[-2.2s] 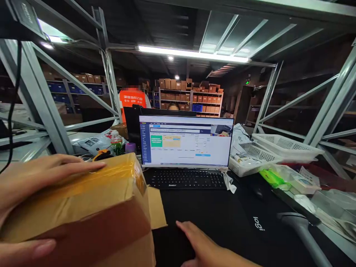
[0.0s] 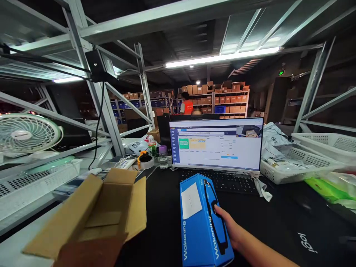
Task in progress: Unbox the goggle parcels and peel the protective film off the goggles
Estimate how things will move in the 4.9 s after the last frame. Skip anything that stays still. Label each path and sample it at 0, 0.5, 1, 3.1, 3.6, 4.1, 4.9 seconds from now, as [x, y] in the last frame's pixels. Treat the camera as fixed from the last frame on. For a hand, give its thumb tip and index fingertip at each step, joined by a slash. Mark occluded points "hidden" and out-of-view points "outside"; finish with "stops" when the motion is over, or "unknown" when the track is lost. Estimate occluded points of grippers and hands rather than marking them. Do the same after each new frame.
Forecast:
brown cardboard shipping box: hidden hidden [34, 248] [28, 262] [56, 222] stops
blue Wakening goggle box: [205, 220] [201, 225] [201, 225] [199, 219] [200, 227] stops
right hand: [215, 205]/[198, 218] [206, 205]/[196, 221] [207, 206]/[197, 223] [207, 209]/[200, 217] [206, 207]/[195, 223] stops

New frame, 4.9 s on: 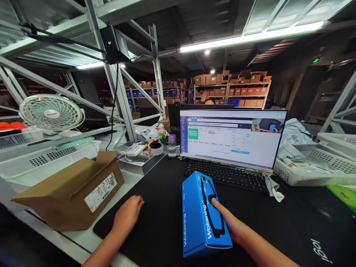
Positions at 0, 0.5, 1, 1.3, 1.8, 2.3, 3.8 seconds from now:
blue Wakening goggle box: [205, 214] [203, 212] [201, 208] [204, 204] [208, 193] [202, 213] [205, 195]
left hand: [140, 204]/[140, 209] [20, 199]/[25, 197] unknown
right hand: [211, 198]/[198, 211] [209, 199]/[196, 218] [210, 197]/[197, 212] [212, 200]/[202, 194] [212, 224]/[213, 179] [213, 228]/[199, 201] [227, 234]/[216, 181]

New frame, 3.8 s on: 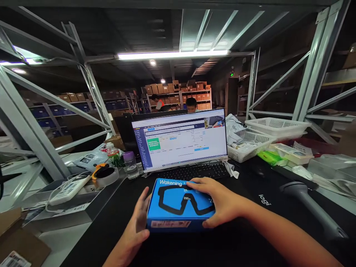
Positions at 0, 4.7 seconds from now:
right hand: [208, 232]/[188, 184] [225, 173]/[228, 175]

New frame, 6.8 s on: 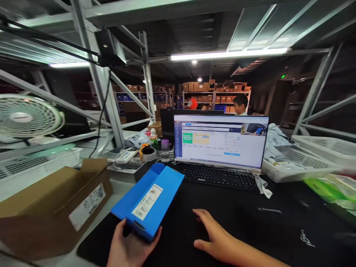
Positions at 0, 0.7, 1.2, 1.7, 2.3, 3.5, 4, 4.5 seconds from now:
blue Wakening goggle box: [150, 200] [143, 192] stops
black zippered goggle case: [270, 217] [270, 217] [270, 217] [252, 208] [197, 208] [200, 197] [196, 195] [175, 194]
left hand: [134, 216]/[140, 210] [137, 225]/[135, 226] [199, 257]/[201, 251] [220, 261]/[213, 215] [197, 235]/[196, 191] unknown
right hand: [198, 247]/[194, 211] [197, 250]/[185, 218] unknown

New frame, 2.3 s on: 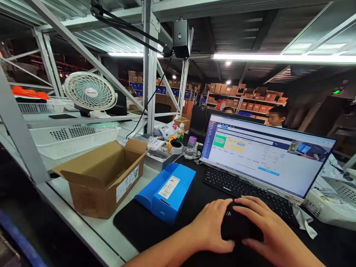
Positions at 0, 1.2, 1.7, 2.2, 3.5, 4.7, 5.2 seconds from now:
black zippered goggle case: [239, 221] [250, 211] [235, 205] [210, 195] [230, 213] [232, 216] [229, 213]
goggles in grey drawstring pouch: hidden hidden hidden hidden [226, 197] [278, 192] [276, 226]
right hand: [251, 236]/[233, 210] [265, 220]/[268, 228] [231, 234]/[234, 237] unknown

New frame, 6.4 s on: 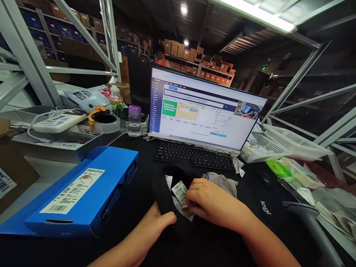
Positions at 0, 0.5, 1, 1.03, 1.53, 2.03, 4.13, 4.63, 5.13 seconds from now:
black zippered goggle case: [175, 197] [174, 196] [174, 197] [174, 197] [179, 204] [179, 201] [160, 191] [166, 197] [171, 194]
goggles in grey drawstring pouch: [222, 184] [222, 184] [222, 184] [222, 184] [222, 184] [222, 184] [226, 191] stops
pale yellow cloth in clear packet: [181, 194] [179, 193] [180, 195] [181, 196] hidden hidden [194, 175] stops
left hand: [175, 218]/[179, 198] [175, 217]/[179, 199] [174, 217]/[179, 196] [174, 218]/[179, 196] [178, 232]/[182, 192] [180, 238]/[183, 192] [139, 189]/[155, 186] [158, 191]/[165, 185] [168, 203]/[179, 200]
right hand: [191, 207]/[191, 211] [188, 201]/[188, 202] [183, 193]/[185, 200] [183, 193]/[187, 201] [186, 197]/[169, 185] [183, 206]/[168, 199] [227, 184]/[226, 183] [214, 174]/[211, 173] [220, 172]/[213, 175]

